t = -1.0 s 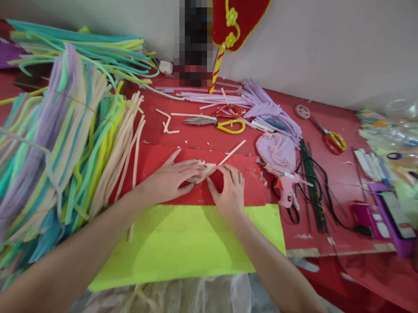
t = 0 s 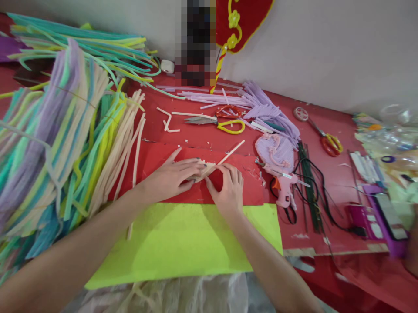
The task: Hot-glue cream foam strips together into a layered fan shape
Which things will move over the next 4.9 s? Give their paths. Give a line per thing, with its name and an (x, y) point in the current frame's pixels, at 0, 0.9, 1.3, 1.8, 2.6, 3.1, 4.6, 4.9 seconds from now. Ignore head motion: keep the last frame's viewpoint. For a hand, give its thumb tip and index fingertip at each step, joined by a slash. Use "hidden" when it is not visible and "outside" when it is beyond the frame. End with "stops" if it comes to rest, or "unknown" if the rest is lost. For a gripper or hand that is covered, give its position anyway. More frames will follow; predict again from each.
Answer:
cream fan-shaped strip piece: (205, 170) (205, 170) (204, 170) (205, 170) (206, 170) (206, 170) (196, 169) (199, 169)
left hand: (193, 181)/(201, 178) (192, 182)/(203, 177) (192, 182)/(204, 176) (193, 181)/(206, 176) (192, 180)/(204, 176) (193, 180)/(205, 176) (184, 161)/(186, 156) (195, 167)/(196, 156)
right hand: (210, 179)/(216, 167) (218, 178)/(214, 166) (216, 179)/(211, 168) (216, 179)/(211, 168) (218, 178)/(217, 167) (217, 179)/(215, 168) (254, 182)/(253, 173) (292, 194)/(296, 189)

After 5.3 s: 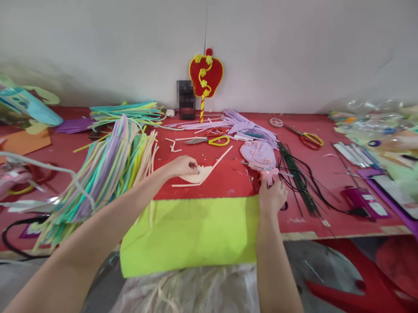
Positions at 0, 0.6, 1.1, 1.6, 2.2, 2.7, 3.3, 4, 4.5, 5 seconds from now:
pink hot glue gun: (269, 175) (274, 174) (268, 172) (264, 170) (240, 156) (234, 166) (233, 168) (233, 168) stops
left hand: (198, 173)/(197, 170) (192, 175)/(191, 177) (188, 185)/(189, 179) (187, 186)/(190, 178) (197, 180)/(199, 160) (198, 179)/(201, 169) stops
right hand: (265, 178)/(273, 178) (270, 176)/(276, 178) (262, 174)/(269, 172) (257, 174)/(266, 170) (236, 165)/(242, 161) (226, 174)/(237, 168) (228, 176)/(235, 169) (230, 176)/(236, 169) (231, 178)/(237, 171) (232, 179)/(238, 172)

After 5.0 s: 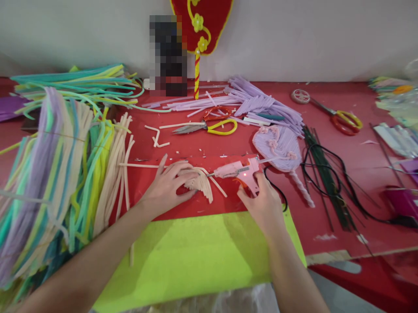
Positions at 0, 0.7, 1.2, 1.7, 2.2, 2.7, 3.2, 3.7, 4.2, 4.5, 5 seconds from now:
cream fan-shaped strip piece: (201, 182) (199, 180) (197, 177) (195, 174) (195, 173) (194, 172) (195, 172) (193, 174) (194, 173) stops
pink hot glue gun: (246, 170) (247, 172) (246, 173) (246, 173) (246, 174) (246, 174) (256, 167) (280, 165) (273, 166) stops
left hand: (193, 187)/(198, 176) (192, 185)/(197, 174) (192, 183)/(194, 172) (189, 181)/(192, 170) (188, 179)/(191, 168) (187, 178)/(190, 167) (188, 179)/(190, 167) (188, 181)/(187, 164) (188, 180)/(192, 169) stops
right hand: (242, 186)/(250, 175) (243, 188)/(250, 177) (244, 188)/(250, 177) (244, 189)/(250, 178) (244, 190)/(250, 178) (245, 190)/(250, 178) (248, 184)/(258, 173) (268, 173)/(283, 171) (216, 179)/(217, 178) (218, 181)/(215, 181) (219, 184)/(213, 180)

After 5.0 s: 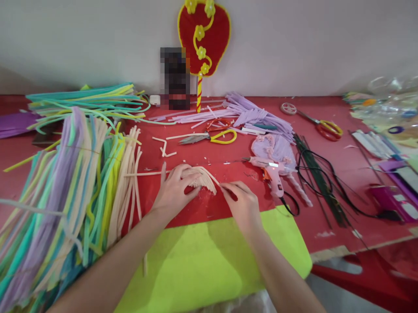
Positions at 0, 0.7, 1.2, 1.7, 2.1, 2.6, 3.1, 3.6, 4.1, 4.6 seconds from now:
right hand: (226, 189)/(221, 185) (223, 192)/(217, 189) (223, 191)/(217, 189) (223, 191)/(217, 189) (222, 191)/(217, 189) stops

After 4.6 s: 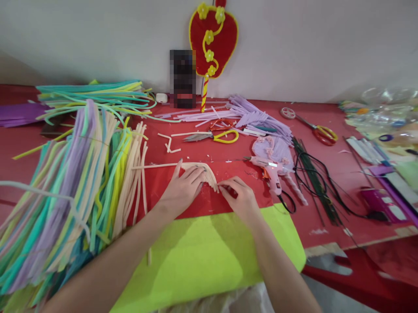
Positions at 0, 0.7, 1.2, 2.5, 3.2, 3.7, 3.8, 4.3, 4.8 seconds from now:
right hand: (223, 188)/(218, 188) (221, 166)/(215, 163) (218, 167)/(210, 164) (217, 188)/(212, 163) stops

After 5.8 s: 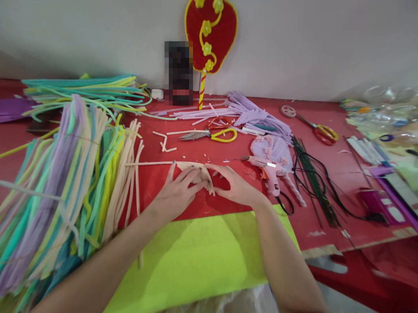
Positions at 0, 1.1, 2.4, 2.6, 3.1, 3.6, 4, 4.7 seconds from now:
left hand: (194, 189)/(206, 183) (195, 189)/(204, 183) (194, 189)/(204, 185) (194, 189)/(205, 185) (194, 189)/(205, 185) (195, 189)/(205, 185) (194, 189)/(205, 185) (189, 179)/(193, 175)
right hand: (212, 190)/(207, 165) (213, 190)/(207, 165) (213, 189)/(207, 165) (212, 189)/(207, 165) (213, 193)/(206, 167) (212, 192)/(206, 166) (212, 191)/(207, 165) (221, 169)/(216, 164)

